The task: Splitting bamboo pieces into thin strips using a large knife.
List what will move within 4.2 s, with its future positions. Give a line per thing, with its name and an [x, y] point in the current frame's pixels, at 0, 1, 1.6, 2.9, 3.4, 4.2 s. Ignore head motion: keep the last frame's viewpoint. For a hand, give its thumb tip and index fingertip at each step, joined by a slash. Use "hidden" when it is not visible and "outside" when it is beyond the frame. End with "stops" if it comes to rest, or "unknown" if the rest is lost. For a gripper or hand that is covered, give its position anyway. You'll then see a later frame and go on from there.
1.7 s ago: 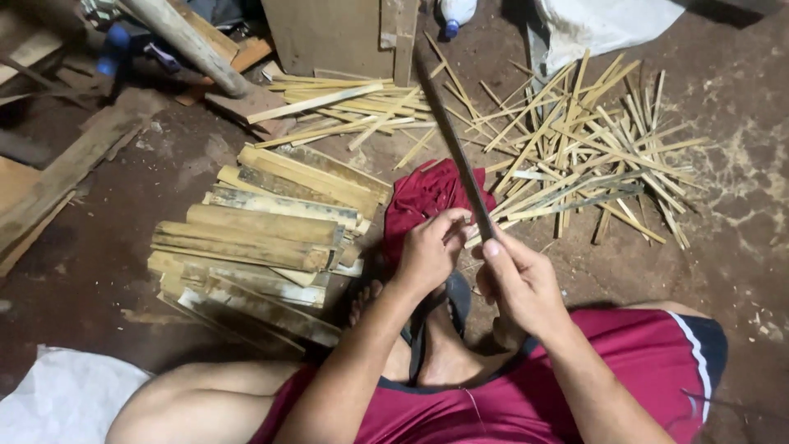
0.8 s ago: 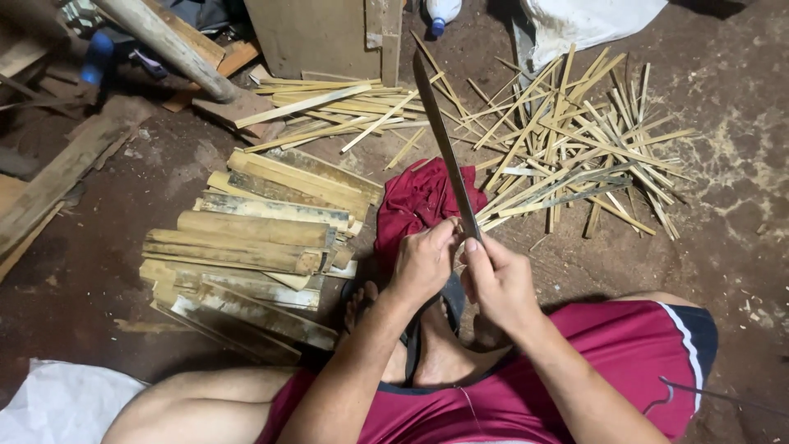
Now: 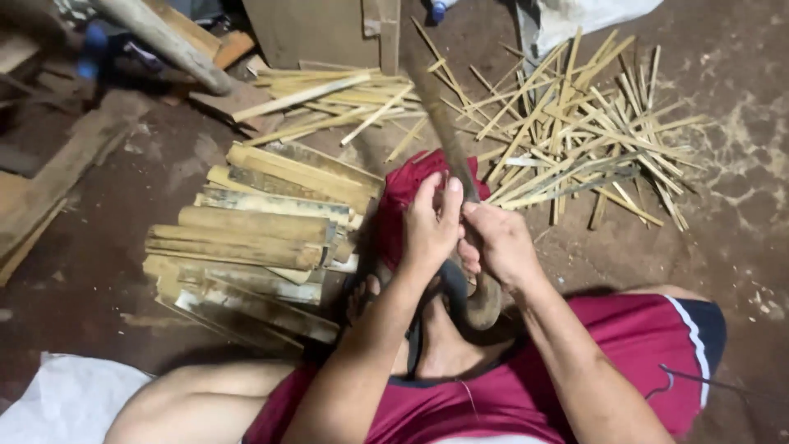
large knife with wooden handle: [461, 185] [534, 178] [514, 209] [436, 179] [473, 192] [463, 186]
flat bamboo strip: [446, 197] [373, 208] [368, 166] hidden hidden hidden
flat bamboo strip: hidden hidden hidden [453, 193] [453, 199] [459, 210]
left hand: [465, 186]/[450, 177] [400, 211]/[398, 206] [387, 172]/[385, 179] [477, 198]/[464, 178] [453, 213]/[455, 195] [457, 219]/[468, 206]
right hand: [472, 205]/[463, 229] [538, 201]/[526, 218] [511, 215]/[504, 227] [446, 221]/[450, 223] [487, 210]/[474, 231] [473, 231]/[462, 206]

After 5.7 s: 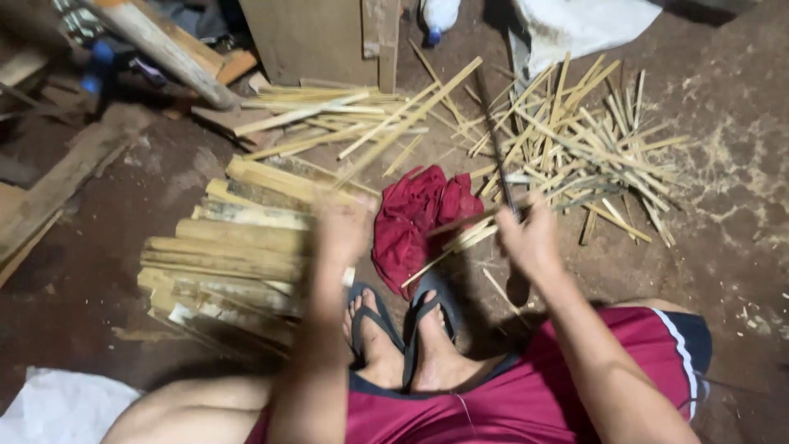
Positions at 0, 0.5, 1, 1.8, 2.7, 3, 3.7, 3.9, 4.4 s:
large knife with wooden handle: [505, 185] [474, 198] [467, 209] [449, 198] [526, 177] [466, 215] [526, 211] [529, 208] [480, 201]
flat bamboo strip: [462, 222] [455, 208] [454, 224] [440, 208] [375, 207] [336, 167] [338, 152] stops
long yellow bamboo strip: [407, 123] [334, 138] stops
flat bamboo strip: hidden hidden hidden hidden hidden hidden [492, 213] [470, 216] [509, 207]
left hand: [365, 199]/[357, 213] [454, 225]/[458, 199] [436, 236]/[453, 217] [471, 205]/[428, 180] [400, 205]/[402, 203] [345, 156]/[334, 157] [451, 238]/[444, 234] [433, 238]/[437, 242] [433, 267]/[435, 258]
right hand: [502, 211]/[507, 203] [491, 229]/[473, 217] [477, 221]/[464, 251] [466, 216]/[447, 239] [517, 205]/[518, 213] [459, 231]/[465, 214] [526, 221]/[519, 230] [528, 218]/[520, 227] [476, 213]/[480, 235]

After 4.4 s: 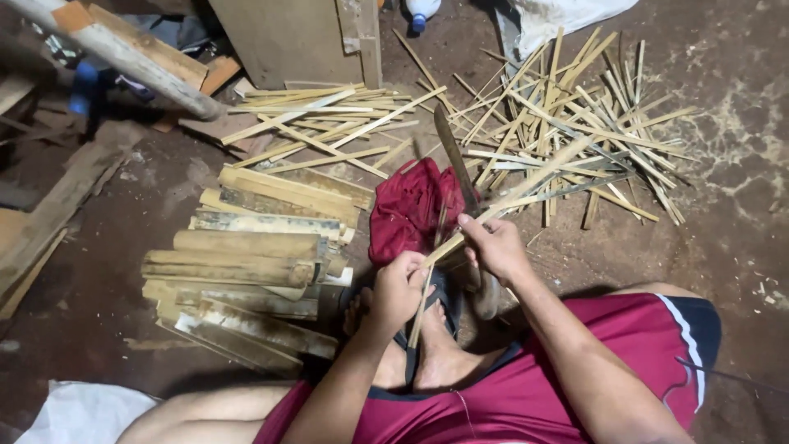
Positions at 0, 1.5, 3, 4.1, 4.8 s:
large knife with wooden handle: [470, 203] [456, 218] [520, 164] [451, 221] [442, 215]
flat bamboo strip: [499, 207] [449, 231] [478, 214] [445, 233] [440, 234]
narrow yellow bamboo strip: hidden hidden [365, 235] [345, 232] [345, 232]
left hand: [427, 273]/[428, 263] [442, 242]/[449, 222] [304, 237]/[301, 231] [438, 244]/[444, 228] [433, 245]/[447, 229]
right hand: [466, 216]/[472, 238] [476, 239]/[460, 261] [522, 197]/[531, 191] [467, 239]/[457, 269] [451, 250]/[441, 271]

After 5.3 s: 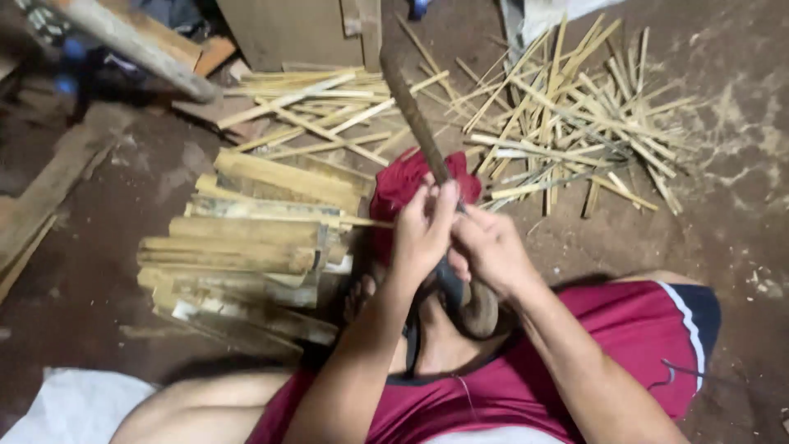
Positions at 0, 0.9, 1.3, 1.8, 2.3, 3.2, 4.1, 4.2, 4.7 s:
large knife with wooden handle: [444, 183] [641, 133] [522, 199] [463, 208] [504, 197] [562, 199] [506, 199] [486, 193] [452, 206]
flat bamboo strip: [438, 197] [414, 199] [399, 200] [371, 194] [368, 192] hidden hidden hidden hidden
flat bamboo strip: hidden hidden hidden hidden hidden [478, 215] [487, 173] [486, 211] [423, 213]
left hand: [463, 191]/[445, 183] [379, 177]/[397, 195] [322, 172]/[334, 170] [387, 199]/[384, 194] [393, 193]/[399, 196] [455, 242]/[447, 230] [440, 244]/[451, 251] [439, 251]/[444, 254] [432, 219]/[429, 201]
right hand: [455, 213]/[447, 228] [633, 146]/[624, 144] [506, 207]/[518, 232] [455, 219]/[463, 240] [500, 203]/[501, 217] [555, 203]/[550, 214] [495, 208]/[502, 228] [476, 211]/[488, 234] [461, 217]/[449, 241]

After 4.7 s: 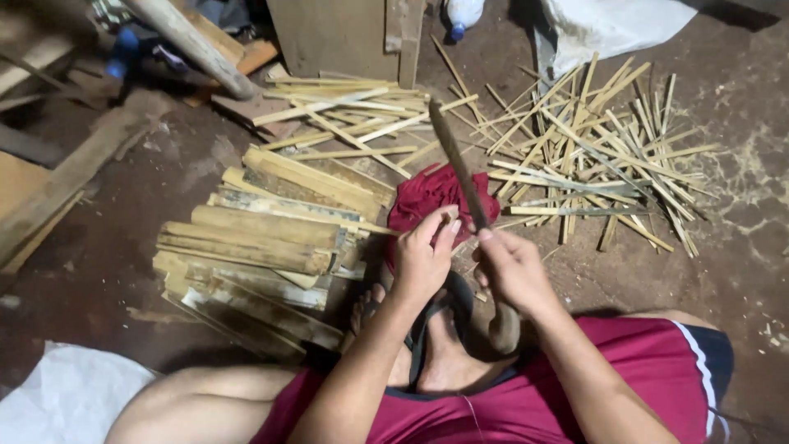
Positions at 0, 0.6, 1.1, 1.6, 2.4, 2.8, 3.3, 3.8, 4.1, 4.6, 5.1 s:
large knife with wooden handle: [477, 216] [479, 217] [472, 212] [482, 221] [524, 208] [493, 203] [477, 218] [473, 200] [471, 199] [482, 195] [628, 184]
flat bamboo strip: [449, 220] [467, 230] [466, 228] [473, 233] [488, 228] [456, 220] [463, 233] [464, 230] [465, 226] [467, 207] [413, 217]
thin pale bamboo strip: hidden hidden hidden hidden [350, 178] [440, 161] stops
left hand: [456, 227]/[456, 209] [457, 244]/[468, 225] [456, 241]/[475, 224] [489, 235]/[480, 217] [358, 183]/[325, 181] [461, 231]/[461, 217] [454, 245]/[466, 230] [456, 245]/[472, 227] [451, 248]/[472, 220] [489, 196]/[467, 185] [416, 195]/[441, 219]
right hand: [485, 227]/[471, 249] [496, 235]/[483, 264] [483, 252]/[467, 229] [493, 246]/[474, 247] [521, 226]/[530, 216] [512, 256]/[498, 233] [492, 238]/[477, 266] [479, 248]/[466, 272] [483, 249]/[464, 261] [494, 218]/[478, 234] [628, 186]/[619, 190]

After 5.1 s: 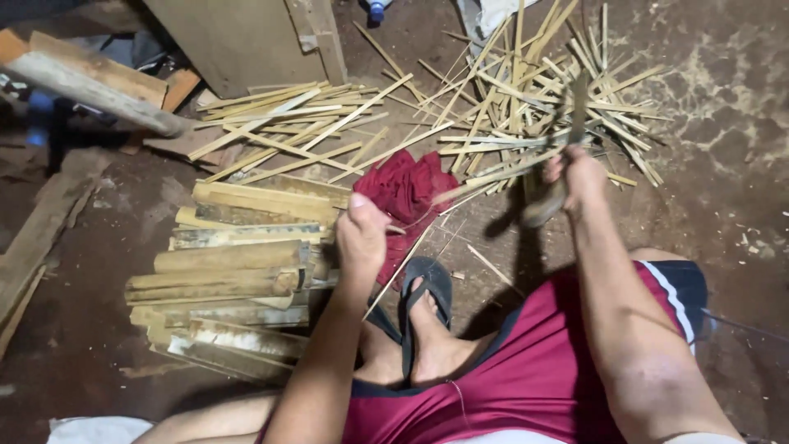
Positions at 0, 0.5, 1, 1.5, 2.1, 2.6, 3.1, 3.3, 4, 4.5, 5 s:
large knife with wooden handle: [574, 142] [458, 241] [449, 223] [463, 218] [507, 192] [493, 187] [538, 186] [504, 182] [486, 191] [403, 233] [489, 176]
narrow yellow bamboo strip: [315, 238] [315, 238] [315, 238] [315, 238] [315, 238] [315, 238] [315, 238] [315, 238] [310, 246] [336, 237] [441, 160]
flat bamboo strip: [367, 220] [344, 219] [228, 151] [277, 139] stops
thin pale bamboo strip: [392, 152] [392, 152] [392, 152] [395, 150] [423, 78] hidden hidden hidden hidden hidden hidden
thin bamboo sliver: [401, 268] [401, 268] [401, 268] [401, 268] [401, 268] [395, 254] [390, 241] [404, 216] hidden hidden hidden
left hand: [355, 201]/[390, 218] [355, 222]/[356, 213] [245, 150]/[221, 163] [395, 163]/[365, 143] [406, 95]/[411, 119] [431, 232]/[426, 232] [389, 230]/[392, 235] [395, 178]/[400, 177] [328, 231]/[326, 232] [350, 240]/[354, 238] [386, 230]/[379, 203]
right hand: [574, 144]/[567, 149] [445, 238]/[444, 226] [452, 236]/[452, 251] [459, 235]/[461, 246] [501, 210]/[495, 218] [486, 190]/[480, 192] [528, 192]/[525, 202] [490, 196]/[496, 211] [472, 206]/[480, 205] [393, 253]/[404, 259] [472, 187]/[467, 208]

